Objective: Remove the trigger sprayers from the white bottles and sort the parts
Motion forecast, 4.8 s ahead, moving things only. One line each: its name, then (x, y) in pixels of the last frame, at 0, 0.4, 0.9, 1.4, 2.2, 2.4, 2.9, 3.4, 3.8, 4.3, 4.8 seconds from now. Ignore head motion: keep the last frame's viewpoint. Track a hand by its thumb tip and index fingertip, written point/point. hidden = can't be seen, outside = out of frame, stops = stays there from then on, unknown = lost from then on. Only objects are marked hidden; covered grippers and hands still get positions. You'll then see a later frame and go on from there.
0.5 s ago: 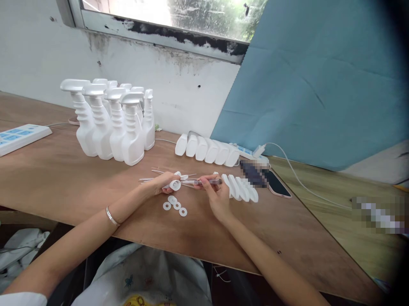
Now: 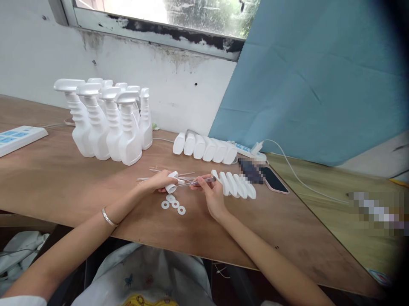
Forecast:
small clear-handled screwdriver: (198, 182) (194, 188) (187, 191) (187, 195) (189, 195) (189, 195) (189, 195) (187, 194) (179, 193) stops
white trigger sprayer: (172, 182) (173, 183) (169, 164) (202, 171) (211, 176) (213, 178) stops
white ring gasket: (171, 189) (171, 197) stops
white plastic bottle: (130, 144) (130, 144) (130, 144) (130, 144) (130, 144) (130, 144) (130, 144) (130, 144) (130, 144) (133, 148) (162, 173)
white trigger sprayer: (127, 99) (127, 99) (127, 99) (127, 99) (127, 99) (127, 99) (127, 99) (127, 99) (127, 99) (134, 105) (209, 188)
left hand: (177, 184)/(175, 185) (177, 185)/(176, 183) (172, 164)/(168, 160) (207, 176)/(199, 164) (217, 178)/(213, 171) (218, 183)/(214, 175) (223, 185)/(220, 179) (213, 165)/(199, 153) (136, 145)/(118, 136) (140, 153)/(122, 146) (151, 177)/(146, 170)
right hand: (199, 178)/(200, 180) (195, 181)/(198, 184) (183, 192)/(187, 191) (182, 195)/(182, 195) (181, 193)/(186, 178) (180, 195)/(185, 179) (179, 195)/(184, 182) (181, 194)/(185, 177) (185, 192)/(186, 178) (188, 192)/(189, 178) (193, 192)/(196, 170)

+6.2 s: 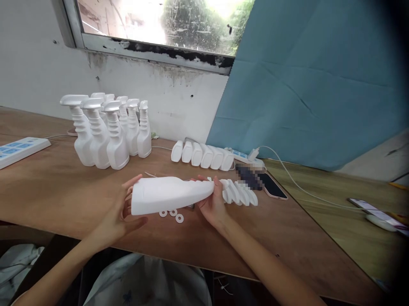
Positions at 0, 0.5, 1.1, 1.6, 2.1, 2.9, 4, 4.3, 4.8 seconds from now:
white plastic bottle: (166, 195) (145, 200) (135, 143) (164, 148) stops
white trigger sprayer: (216, 187) (213, 192) (219, 201) (213, 203) (212, 200) (185, 188) (160, 218) (142, 203) (133, 170)
thin translucent dip tube: hidden hidden (159, 205) (153, 220) (152, 220) (207, 253) (222, 256) (233, 274) (164, 193)
left hand: (146, 214)/(140, 177) (127, 190)/(131, 189) (133, 151)/(115, 144) (172, 152)/(158, 146) (176, 154)/(163, 147) (169, 156)/(162, 146) (172, 227)/(175, 215) (154, 208)/(158, 206) (139, 148)/(139, 159)
right hand: (214, 176)/(200, 178) (211, 183)/(193, 181) (208, 196)/(195, 202) (198, 201)/(188, 211) (195, 203)/(187, 210) (188, 191)/(190, 210) (173, 223)/(189, 237) (181, 233)/(196, 249) (195, 185)/(194, 188)

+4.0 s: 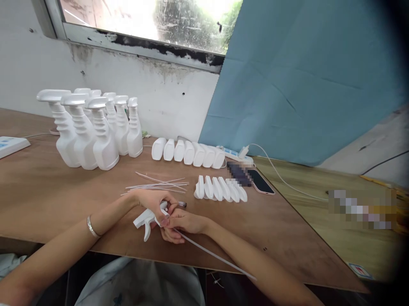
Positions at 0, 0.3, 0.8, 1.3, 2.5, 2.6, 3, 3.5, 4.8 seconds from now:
small clear-handled screwdriver: (178, 204) (178, 204) (178, 204) (178, 204) (172, 209) (169, 211) (172, 210) (171, 208) (181, 191)
white trigger sprayer: (147, 219) (129, 205) (122, 170) (127, 170) (150, 196) (149, 197) (151, 198) (150, 197) (145, 200)
thin translucent dip tube: (212, 253) (222, 271) (155, 193) (150, 194) hidden hidden hidden hidden hidden
white ring gasket: hidden hidden (123, 158) (129, 160) (156, 188) (156, 188) (158, 191) (157, 189) (154, 195)
left hand: (162, 228)/(166, 214) (143, 209)/(147, 206) (127, 147)/(127, 158) (135, 149)/(133, 160) (167, 179)/(155, 183) (168, 180)/(155, 184) (170, 182)/(157, 188) (170, 181)/(158, 186) (168, 189)/(162, 194)
right hand: (163, 223)/(180, 236) (171, 234)/(187, 249) (186, 184)/(185, 186) (180, 192)/(180, 183) (174, 213)/(171, 208) (173, 214)/(170, 210) (173, 211)/(172, 210) (173, 209)/(174, 209) (183, 187)/(185, 190)

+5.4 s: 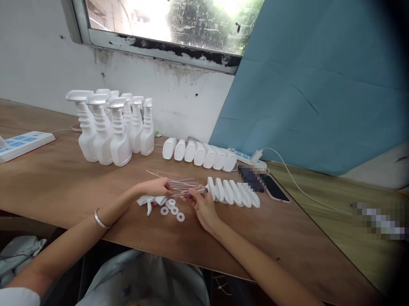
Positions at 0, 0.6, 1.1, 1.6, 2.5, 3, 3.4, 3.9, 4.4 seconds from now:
small clear-handled screwdriver: (190, 194) (192, 196) (185, 198) (181, 203) stops
white trigger sprayer: (151, 201) (152, 196) (183, 166) (205, 173) (264, 234) (272, 224) (271, 220) stops
left hand: (172, 195)/(165, 196) (173, 186)/(163, 188) (182, 171)/(188, 163) (206, 177)/(212, 182) (238, 273)/(253, 269) (206, 274)/(228, 254) (214, 275)/(234, 267) unknown
right hand: (191, 188)/(195, 192) (190, 191)/(194, 195) (179, 201)/(181, 198) (185, 202)/(183, 199) (277, 249)/(280, 244) (280, 234)/(287, 234) (256, 228)/(263, 215) unknown

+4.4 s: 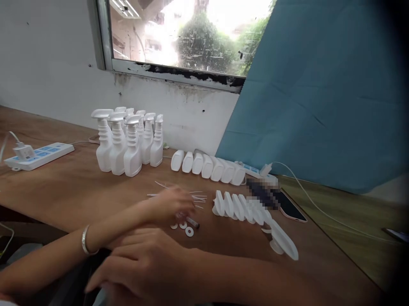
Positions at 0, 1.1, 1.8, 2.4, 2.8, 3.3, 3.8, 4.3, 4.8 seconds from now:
white plastic bottle: (157, 150) (154, 159) (196, 202) (197, 206) (163, 217) (151, 167) (169, 156) stops
white trigger sprayer: (159, 119) (152, 121) (262, 196) (263, 202) (270, 207) (285, 234) (280, 233) (278, 231) (270, 224)
thin translucent dip tube: hidden hidden hidden hidden (241, 210) (207, 211) (205, 213) (204, 214) (198, 202)
left hand: (188, 208)/(188, 202) (156, 170)/(146, 174) (174, 217)/(173, 201) (170, 226)/(170, 201) (143, 201)/(148, 205) (152, 172)/(138, 162) (177, 162)/(163, 150) (180, 161)/(166, 149) (179, 158)/(169, 146)
right hand: (112, 292)/(116, 275) (184, 238)/(180, 230) (246, 183)/(244, 189) (248, 189)/(249, 194) (269, 198)/(255, 206) (276, 228)/(250, 225) (268, 226)/(245, 226) (266, 225)/(244, 225) (244, 219)/(241, 215)

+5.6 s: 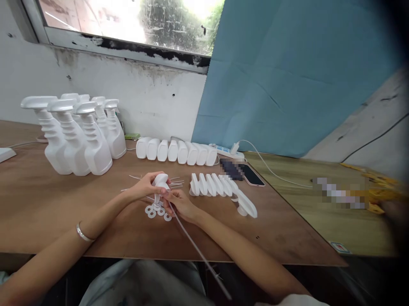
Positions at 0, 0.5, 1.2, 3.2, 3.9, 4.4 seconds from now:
small clear-handled screwdriver: (160, 203) (160, 203) (160, 203) (159, 199) (164, 191) (166, 196)
white trigger sprayer: (160, 184) (158, 187) (130, 164) (140, 173) (146, 179) hidden
thin translucent dip tube: (197, 248) (206, 235) (205, 242) hidden hidden hidden
left hand: (166, 189)/(167, 183) (167, 194)/(164, 189) (128, 150)/(136, 161) (144, 163)/(144, 166) (154, 168)/(152, 178) unknown
right hand: (163, 190)/(166, 207) (163, 192)/(167, 207) (174, 181)/(176, 196) (166, 200)/(163, 192) (169, 193)/(167, 192) (166, 198)/(165, 195)

